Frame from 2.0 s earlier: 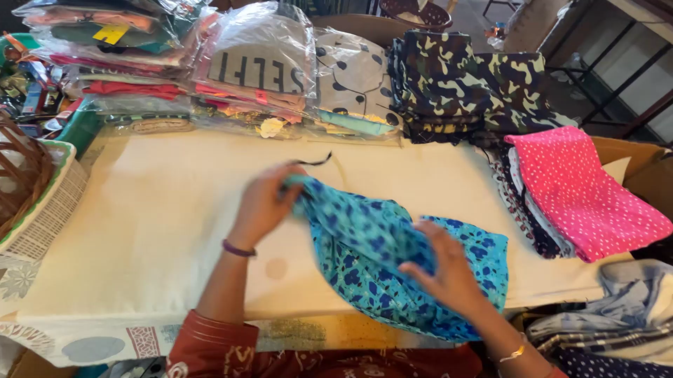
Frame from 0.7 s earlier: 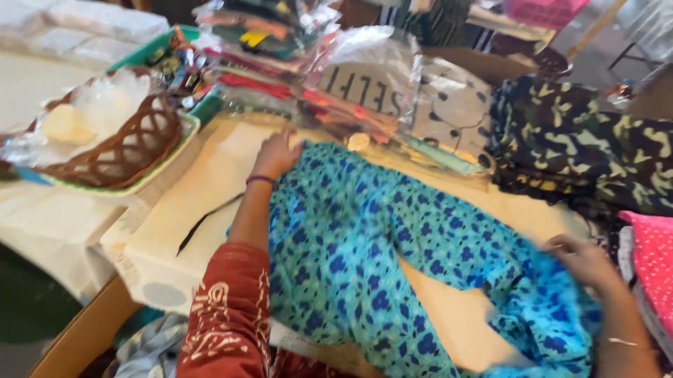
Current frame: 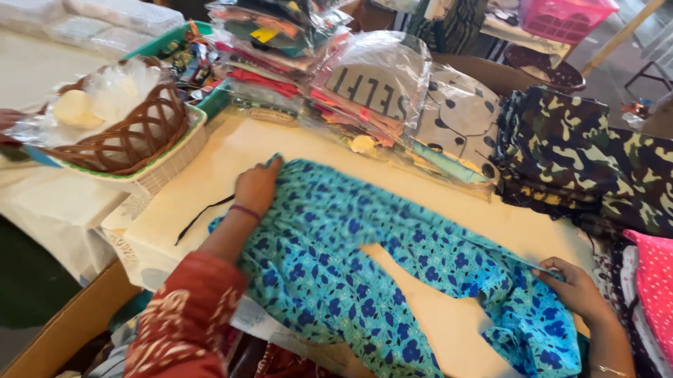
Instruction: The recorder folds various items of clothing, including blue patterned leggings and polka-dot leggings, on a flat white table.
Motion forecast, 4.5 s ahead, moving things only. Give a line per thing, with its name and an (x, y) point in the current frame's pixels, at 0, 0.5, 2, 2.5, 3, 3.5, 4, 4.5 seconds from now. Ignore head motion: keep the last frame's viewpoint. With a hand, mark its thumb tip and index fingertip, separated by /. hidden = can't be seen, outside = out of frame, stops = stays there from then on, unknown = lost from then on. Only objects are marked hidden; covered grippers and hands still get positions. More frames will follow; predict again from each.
blue floral leggings: (352, 233) (334, 244) (365, 228) (361, 229) (348, 212) (363, 209) (390, 208) (387, 202)
left hand: (268, 174)/(276, 161) (267, 173)/(271, 168) (279, 232)/(286, 232) (322, 168)/(325, 162) (245, 136)/(247, 131) (346, 167)/(347, 143) (353, 228)/(349, 211) (343, 161)/(343, 157)
right hand: (535, 274)/(543, 273) (534, 273)/(538, 271) (544, 272)/(547, 270) (555, 271)/(555, 272) (567, 283)/(566, 281) (563, 266)/(592, 265) (568, 267)/(588, 231) (560, 251)/(562, 241)

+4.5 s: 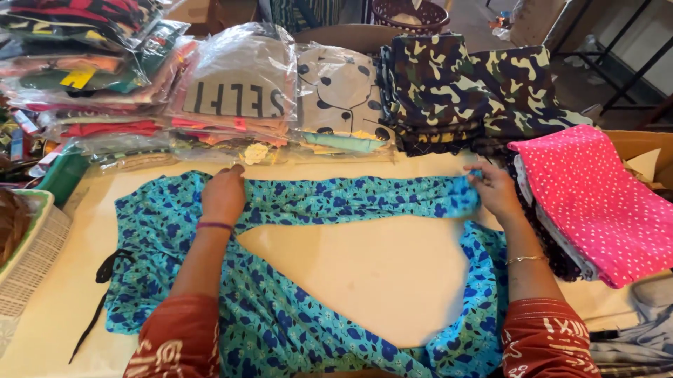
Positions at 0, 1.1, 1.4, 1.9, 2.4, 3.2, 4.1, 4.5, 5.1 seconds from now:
left hand: (239, 180)/(238, 176) (243, 240)/(251, 216) (237, 241)/(242, 221) (259, 251)/(266, 229) (282, 266)/(295, 262) (231, 178)/(227, 168) (346, 239)/(350, 213) (270, 199)/(248, 171) (290, 201)/(277, 179)
right hand: (463, 182)/(462, 172) (476, 204)/(487, 173) (479, 208)/(487, 174) (471, 206)/(482, 176) (453, 245)/(445, 182) (463, 176)/(471, 161) (373, 222)/(367, 197) (450, 182)/(460, 164) (429, 187)/(433, 168)

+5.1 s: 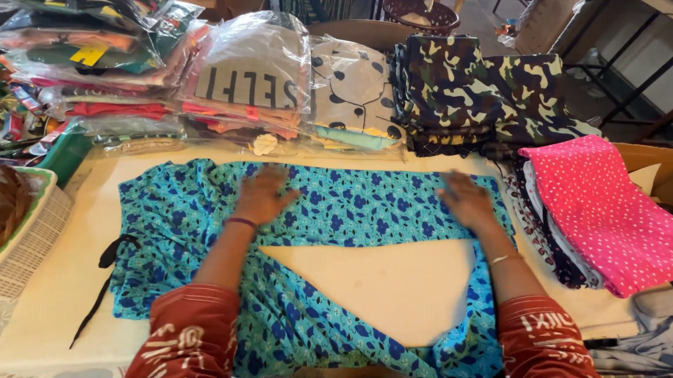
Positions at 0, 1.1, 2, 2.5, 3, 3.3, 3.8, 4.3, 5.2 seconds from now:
blue floral leggings: (305, 210) (309, 210) (303, 209) (279, 228) (265, 243) (270, 249) (293, 256) (308, 213) (301, 211)
left hand: (297, 195)/(285, 173) (381, 261)/(392, 224) (375, 262)/(384, 229) (255, 305)/(251, 266) (192, 373)/(208, 344) (123, 337)/(121, 322) outside/(3, 312) (204, 146)/(202, 145) (239, 167)/(237, 165)
right hand: (438, 189)/(442, 172) (414, 206)/(417, 182) (392, 225)/(382, 200) (432, 204)/(431, 181) (387, 331)/(389, 323) outside/(314, 358) (544, 279)/(538, 254) (481, 204)/(484, 194) (489, 202)/(493, 200)

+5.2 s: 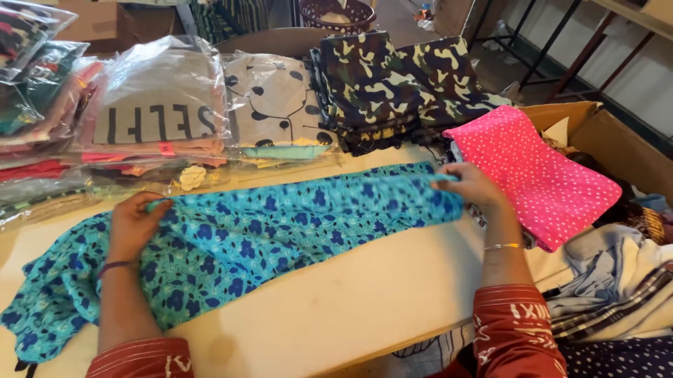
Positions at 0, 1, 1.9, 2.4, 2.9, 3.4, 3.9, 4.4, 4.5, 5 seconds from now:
left hand: (169, 203)/(166, 201) (254, 208)/(252, 194) (291, 243)/(278, 226) (245, 285)/(258, 252) (217, 316)/(207, 296) (333, 268)/(324, 251) (277, 223)/(264, 193) (322, 248)/(315, 217) (325, 249)/(322, 219) (267, 216)/(253, 195)
right hand: (433, 186)/(437, 183) (430, 172)/(429, 156) (427, 179)/(431, 162) (428, 178)/(432, 164) (428, 180)/(432, 164) (431, 179)/(438, 165) (357, 206)/(349, 187) (342, 225)/(330, 204) (339, 232)/(327, 207) (374, 198)/(371, 177)

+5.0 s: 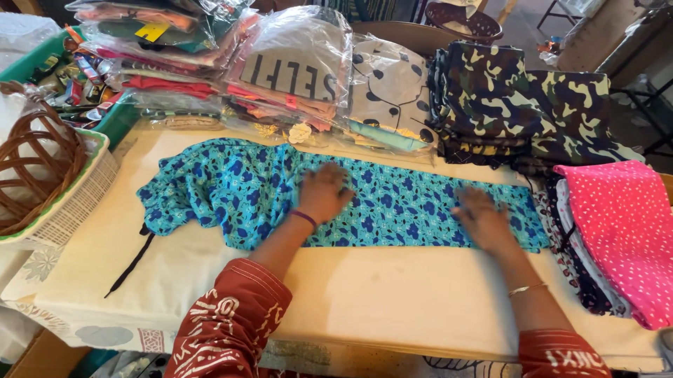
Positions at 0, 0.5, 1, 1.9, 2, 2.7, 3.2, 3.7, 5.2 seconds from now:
blue floral leggings: (331, 202) (329, 203) (331, 203) (328, 197) (324, 199) (336, 208) (381, 211) (386, 213) (321, 192)
left hand: (351, 193)/(343, 171) (353, 199)/(349, 175) (389, 238)/(396, 213) (386, 209)/(390, 191) (359, 174)/(360, 156) (433, 220)/(437, 203) (259, 178)/(264, 165) (263, 163)/(264, 146) (305, 236)/(309, 207)
right hand: (455, 211)/(457, 191) (464, 214)/(465, 194) (419, 232)/(416, 206) (442, 212)/(443, 192) (439, 211)/(441, 190) (485, 205)/(484, 193) (549, 199)/(556, 200) (558, 197)/(566, 196) (488, 211)/(486, 204)

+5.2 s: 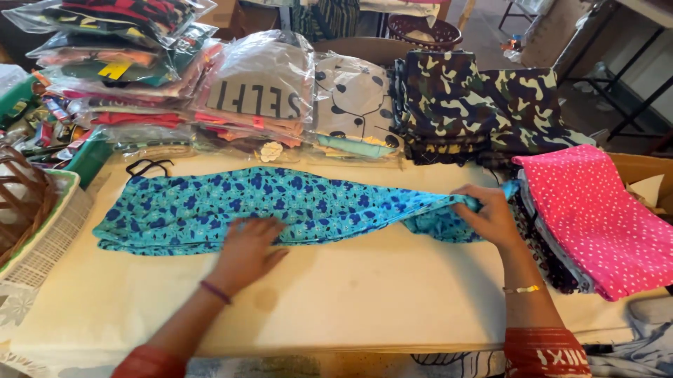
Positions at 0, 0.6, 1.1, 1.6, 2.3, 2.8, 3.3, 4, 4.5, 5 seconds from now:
blue floral leggings: (294, 208) (302, 195) (318, 217) (271, 222) (271, 224) (279, 227) (278, 225) (282, 225) (281, 224) (309, 224)
left hand: (284, 252)/(285, 223) (239, 216)/(248, 194) (311, 266)/(313, 253) (292, 181)/(298, 180) (278, 208)/(277, 174) (352, 242)/(350, 214) (334, 217)/(328, 187) (311, 210)/(300, 189) (314, 213)/(303, 191) (310, 203)/(304, 187)
right hand: (454, 206)/(452, 199) (538, 157)/(535, 136) (562, 168)/(559, 157) (350, 224)/(357, 171) (371, 227)/(370, 198) (365, 234)/(361, 209) (385, 215)/(388, 190) (411, 214)/(431, 203) (408, 227)/(418, 216) (443, 211)/(448, 179)

